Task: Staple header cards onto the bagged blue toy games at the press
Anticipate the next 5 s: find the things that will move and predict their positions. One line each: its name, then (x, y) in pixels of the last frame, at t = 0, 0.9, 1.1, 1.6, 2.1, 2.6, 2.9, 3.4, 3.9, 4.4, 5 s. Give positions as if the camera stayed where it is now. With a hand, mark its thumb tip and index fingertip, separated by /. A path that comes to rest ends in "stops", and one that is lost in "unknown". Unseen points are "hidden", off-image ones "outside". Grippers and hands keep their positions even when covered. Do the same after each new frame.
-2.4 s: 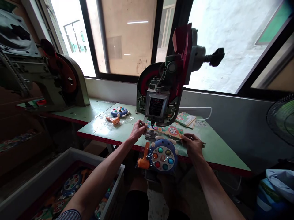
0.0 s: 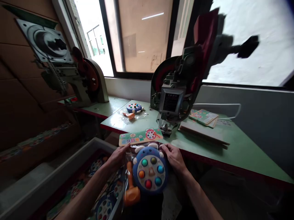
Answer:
bagged blue toy with header card: (147, 166) (67, 215) stops
printed header card: (204, 131) (204, 131) (204, 131) (199, 128) (198, 132) (190, 163) (184, 208) (176, 198) (218, 219) (172, 174) (159, 170)
bagged blue toy game: hidden hidden hidden hidden hidden hidden hidden outside outside (188, 210) (160, 203)
left hand: (131, 143)/(132, 147) (104, 184)/(104, 186) (123, 189)/(123, 191) (133, 181)/(133, 181) (134, 180)/(135, 180) (166, 163)/(169, 158) (166, 185)/(171, 191) (164, 186)/(167, 186) outside (171, 175)/(171, 187) (142, 165)/(145, 170)
right hand: (161, 145)/(160, 149) (161, 189)/(159, 192) (166, 188)/(165, 190) (207, 128)/(213, 121) (205, 143)/(198, 136) (215, 168)/(204, 164) outside outside outside (229, 198)/(229, 193) (180, 175)/(176, 177)

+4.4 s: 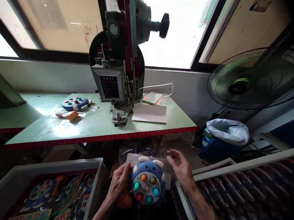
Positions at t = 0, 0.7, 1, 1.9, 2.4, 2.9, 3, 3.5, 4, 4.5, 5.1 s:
printed header card: (133, 161) (118, 165) (110, 162) (113, 156) (112, 157) (110, 168) (109, 168) (113, 161) (125, 122) (128, 114) (115, 113)
bagged blue toy game: (147, 183) (123, 196) (120, 199) (119, 198) (118, 200) (118, 201) (118, 201) (120, 191) (126, 148) (129, 139) (120, 140)
left hand: (130, 163)/(133, 173) (95, 172)/(104, 173) (90, 175)/(95, 168) (88, 168)/(93, 166) (88, 167)/(89, 171) (86, 172)/(91, 174) (87, 173)/(92, 173) (92, 171)/(95, 166) (107, 125)/(103, 125) (110, 114)/(106, 115) (99, 114)/(93, 115)
right hand: (170, 156)/(171, 152) (138, 158)/(137, 161) (136, 160)/(134, 163) (138, 156)/(139, 159) (138, 155)/(141, 147) (140, 157)/(137, 160) (138, 160)/(136, 160) (140, 155)/(141, 152) (145, 122)/(148, 121) (145, 114)/(149, 114) (135, 112)/(140, 113)

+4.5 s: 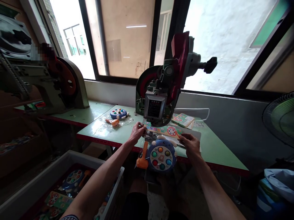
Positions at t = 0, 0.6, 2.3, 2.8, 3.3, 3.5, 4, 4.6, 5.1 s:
printed header card: (163, 131) (152, 127) (132, 135) outside outside outside outside hidden hidden
bagged blue toy game: (160, 156) (151, 153) (135, 165) outside outside outside hidden hidden hidden
printed header card: (191, 134) (191, 134) (191, 134) (191, 134) (191, 134) (191, 134) (180, 137) (180, 135) (183, 175)
left hand: (146, 127)/(143, 126) (138, 125)/(133, 125) (118, 140)/(119, 142) outside (110, 219)/outside outside (114, 214)/(116, 216) (123, 198)/(126, 198) (152, 176)/(158, 176)
right hand: (178, 135)/(182, 135) (169, 131)/(172, 131) (148, 140)/(147, 145) (140, 195)/(140, 200) (147, 196)/(146, 200) (168, 177)/(168, 176) (185, 134)/(186, 125) (183, 142)/(179, 142) (194, 171)/(189, 171)

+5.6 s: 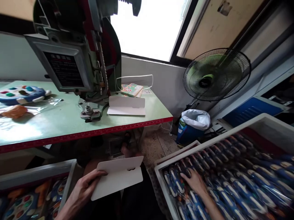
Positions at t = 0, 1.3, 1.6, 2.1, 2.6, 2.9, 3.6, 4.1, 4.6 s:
printed header card: (119, 177) (124, 161) (113, 164) (104, 161) (94, 162) (92, 162) (89, 162) (92, 157) (93, 153)
bagged blue toy game: (180, 182) (137, 177) (127, 183) (106, 197) (96, 198) (92, 202) (93, 202) (95, 201) (95, 199)
left hand: (101, 177)/(105, 175) (123, 167)/(127, 173) (110, 170)/(114, 178) (72, 175)/(84, 175) (65, 172)/(73, 172) (60, 174)/(68, 174) (58, 178)/(63, 170) (55, 177)/(48, 160) (52, 175)/(62, 172)
right hand: (183, 172)/(184, 170) (158, 154)/(159, 150) (144, 153)/(142, 152) (123, 151)/(123, 154) (115, 153)/(115, 157) (115, 154)/(114, 158) (115, 153)/(116, 157) (116, 151)/(117, 154) (117, 150)/(119, 153)

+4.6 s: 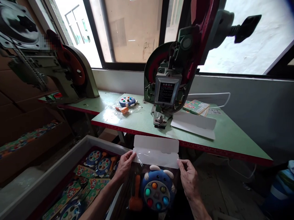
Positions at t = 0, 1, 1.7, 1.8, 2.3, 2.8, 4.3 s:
printed header card: (156, 151) (156, 159) (157, 154) (158, 150) (172, 119) (173, 118) (157, 113)
bagged blue toy game: (156, 191) (157, 191) (158, 186) (159, 176) (169, 143) (170, 141) (161, 136)
left hand: (137, 152)/(138, 153) (135, 155)/(136, 151) (138, 156)/(139, 153) (139, 152)/(140, 150) (155, 116)/(151, 116) (157, 112)/(151, 112) (150, 113)/(150, 118)
right hand: (179, 160)/(178, 164) (179, 160)/(178, 160) (178, 160)/(179, 160) (181, 157)/(182, 156) (191, 124)/(195, 125) (191, 121)/(194, 122) (178, 115)/(176, 116)

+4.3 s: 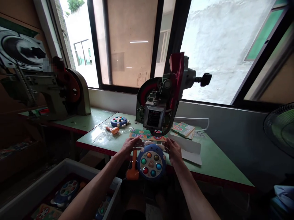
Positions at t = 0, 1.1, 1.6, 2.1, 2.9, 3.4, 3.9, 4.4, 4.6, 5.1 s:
printed header card: (148, 136) (103, 153) (60, 202) outside outside hidden hidden hidden hidden hidden
bagged blue toy game: (151, 162) (96, 188) (86, 198) (75, 208) (75, 208) (75, 208) hidden hidden hidden hidden
printed header card: (190, 150) (190, 150) (190, 150) (190, 150) (179, 146) (187, 160) outside outside outside (199, 218)
left hand: (141, 136)/(141, 141) (91, 157)/(93, 164) unknown
right hand: (167, 139)/(166, 140) (154, 163)/(154, 165) (151, 203)/(151, 207) (160, 197)/(161, 198) (185, 145)/(185, 138) (204, 161)/(202, 163) outside outside outside outside

